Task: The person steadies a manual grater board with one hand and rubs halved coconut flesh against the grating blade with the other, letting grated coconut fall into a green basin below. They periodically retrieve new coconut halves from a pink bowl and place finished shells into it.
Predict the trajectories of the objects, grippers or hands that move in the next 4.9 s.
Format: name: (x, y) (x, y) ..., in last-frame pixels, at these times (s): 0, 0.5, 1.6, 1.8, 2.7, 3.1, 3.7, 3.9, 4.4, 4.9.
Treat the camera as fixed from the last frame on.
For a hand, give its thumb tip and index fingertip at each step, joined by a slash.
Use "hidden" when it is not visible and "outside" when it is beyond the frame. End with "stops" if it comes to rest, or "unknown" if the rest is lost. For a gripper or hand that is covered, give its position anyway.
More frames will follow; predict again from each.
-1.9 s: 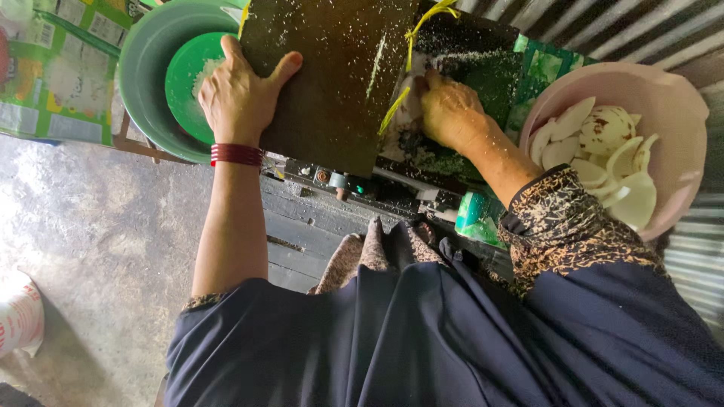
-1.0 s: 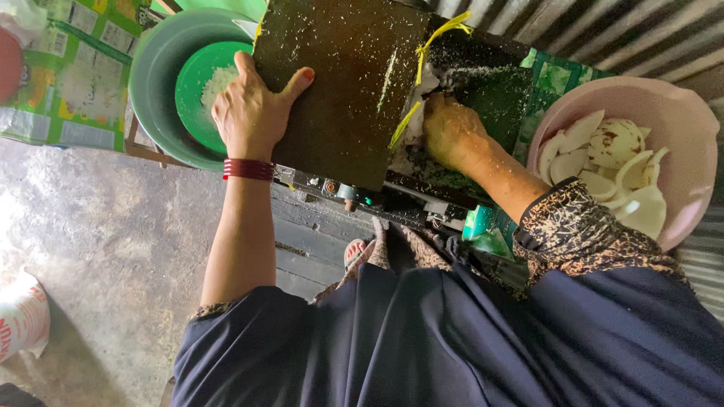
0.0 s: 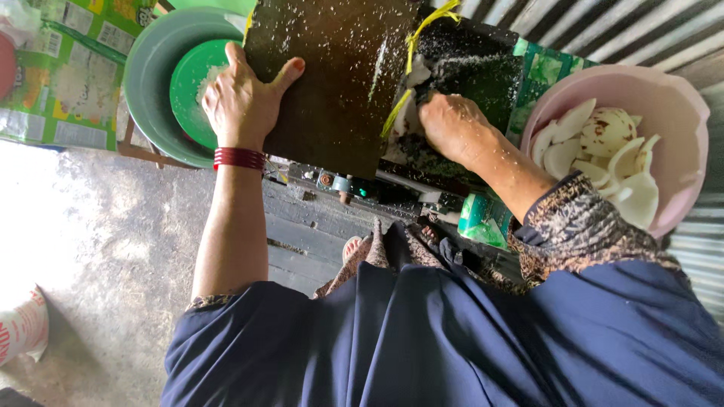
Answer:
small white coconut piece: (412, 115) (416, 122) (436, 73) hidden hidden hidden hidden hidden hidden hidden
left hand: (303, 65)/(239, 64) (307, 70)/(241, 68) (286, 75)/(225, 71) (279, 77)/(220, 73) (298, 63)/(235, 59) (301, 61)/(234, 54) (302, 61)/(236, 57) stops
right hand: (443, 123)/(440, 122) (437, 124)/(433, 124) (446, 92)/(441, 93) (562, 85)/(562, 87) (418, 128)/(439, 122) (429, 119)/(436, 116) (425, 115)/(436, 113) (415, 124)/(426, 118) (435, 121)/(438, 121) (419, 128)/(427, 127)

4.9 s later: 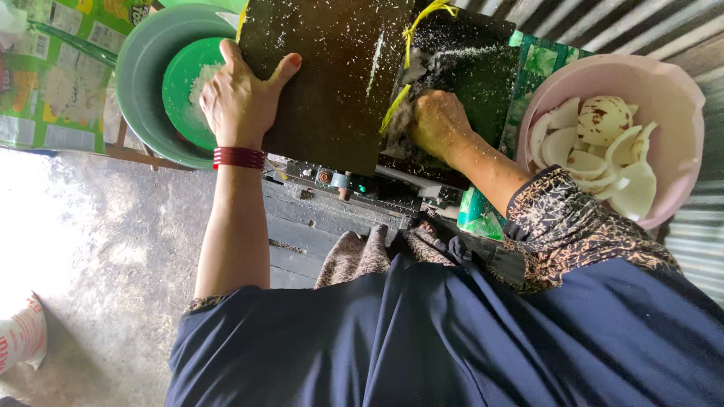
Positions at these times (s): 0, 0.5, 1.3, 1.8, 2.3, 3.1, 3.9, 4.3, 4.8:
white coconut chunk: (405, 115) (399, 117) (402, 121) (432, 72) hidden hidden hidden hidden hidden
brown-speckled coconut half: (604, 120) (604, 120) (604, 120) (604, 120) (566, 123) (424, 89) (411, 99) (416, 105) (409, 110)
left hand: (300, 59)/(232, 57) (298, 60)/(234, 60) (300, 60)/(233, 60) (273, 69)/(210, 60) (268, 70)/(206, 62) (294, 56)/(229, 57) (297, 60)/(234, 61) stops
right hand: (415, 122)/(423, 121) (412, 120)/(414, 119) (417, 121)/(411, 121) (437, 85)/(435, 72) (573, 126)/(593, 97) (458, 101)/(457, 101) (420, 113)/(419, 76) (454, 109)/(456, 120) (424, 116)/(428, 104)

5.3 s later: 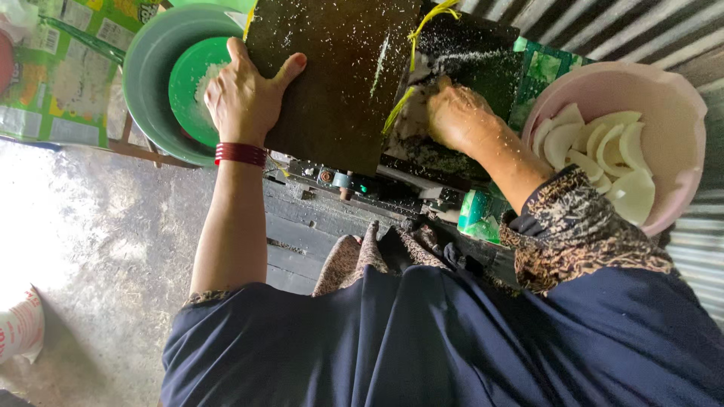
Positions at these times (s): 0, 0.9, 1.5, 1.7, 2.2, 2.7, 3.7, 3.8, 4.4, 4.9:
brown-speckled coconut half: (417, 110) (408, 113) (411, 118) (410, 122) (409, 122) (411, 105) (416, 110) stops
right hand: (450, 110)/(456, 106) (415, 129)/(422, 109) (431, 128)/(431, 127) (426, 131)/(426, 122) (420, 134)/(422, 122) (419, 115)/(432, 83) (431, 126)/(436, 122) (429, 122)/(434, 120) (418, 126)/(423, 121) (436, 125)/(436, 122)

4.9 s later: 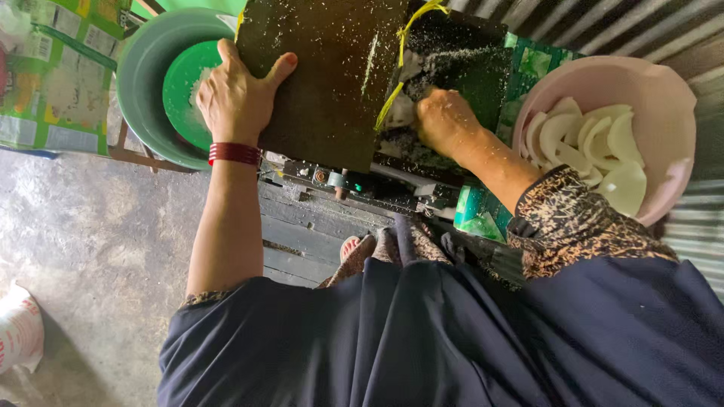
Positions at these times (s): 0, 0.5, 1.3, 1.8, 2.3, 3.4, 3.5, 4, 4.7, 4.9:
brown-speckled coconut half: (406, 110) (401, 114) (397, 116) (398, 116) (394, 121) (399, 83) (468, 75) hidden hidden hidden
curved white coconut wedge: (623, 138) (623, 138) (623, 138) (623, 138) (623, 138) (623, 138) (623, 138) (625, 122) (422, 82) (420, 86)
left hand: (295, 58)/(232, 55) (297, 62)/(233, 62) (295, 58)/(232, 54) (296, 61)/(231, 59) (297, 60)/(233, 56) (274, 68)/(214, 60) (266, 75)/(207, 63) (272, 67)/(208, 61) (294, 55)/(229, 55) (300, 53)/(237, 55)
right hand: (430, 122)/(429, 120) (420, 129)/(423, 126) (408, 128)/(407, 121) (416, 125)/(417, 125) (407, 124)/(405, 124) (410, 99)/(403, 92) (472, 81)/(467, 75) (601, 113)/(622, 92) (448, 99)/(448, 89) (439, 98)/(440, 88)

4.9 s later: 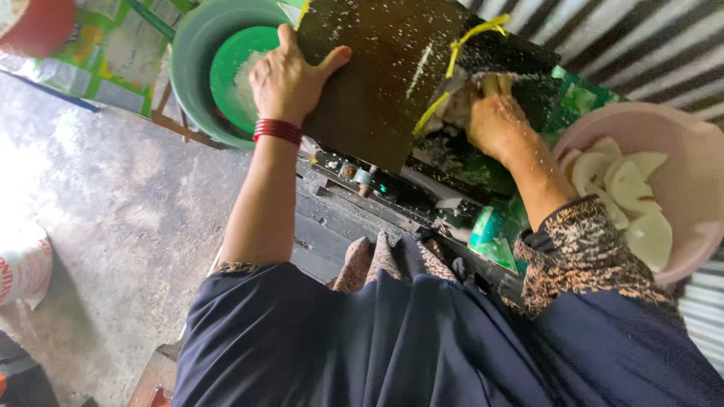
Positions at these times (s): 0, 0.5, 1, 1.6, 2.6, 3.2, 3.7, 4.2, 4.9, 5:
curved white coconut wedge: (459, 102) (447, 107) (449, 114) (439, 119) (446, 121) (442, 124) (435, 126) (527, 92) hidden hidden
broad brown-marked coconut piece: (630, 184) (630, 184) (630, 184) (630, 184) (630, 184) (630, 184) (630, 184) (630, 184) (645, 171) (652, 151)
left hand: (351, 50)/(291, 43) (348, 51)/(288, 43) (345, 57)/(285, 46) (348, 60)/(289, 52) (348, 59)/(288, 50) (350, 62)/(290, 50) (348, 59)/(287, 47) (318, 64)/(263, 51) (323, 60)/(267, 45) (328, 57)/(270, 38)
right hand: (475, 117)/(478, 108) (452, 124)/(461, 109) (458, 135)/(469, 118) (443, 137)/(453, 111) (457, 134)/(462, 129) (445, 136)/(452, 131) (442, 135)/(442, 131) (518, 95)/(517, 86) (632, 176)/(641, 159) (641, 161)/(651, 132)

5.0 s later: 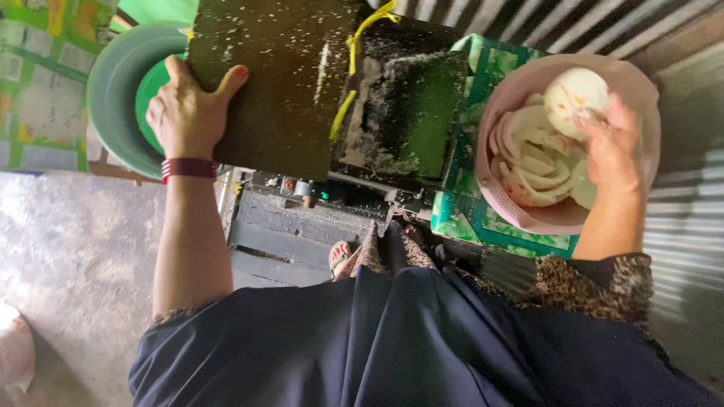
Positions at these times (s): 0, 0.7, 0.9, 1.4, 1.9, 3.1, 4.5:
broad brown-marked coconut piece: (575, 102) (384, 100) (381, 105) (374, 109) (381, 108) (373, 117) (490, 75)
left hand: (244, 75)/(178, 68) (255, 70)/(194, 73) (256, 70)/(193, 72) (258, 72)/(196, 78) (257, 69)/(195, 74) (259, 69)/(196, 71) (232, 84)/(178, 83)
right hand: (570, 112)/(574, 82) (412, 112)/(406, 84) (404, 116)/(400, 92) (393, 120)/(388, 98) (409, 118)/(408, 114) (393, 125)/(387, 117) (486, 74)/(483, 68)

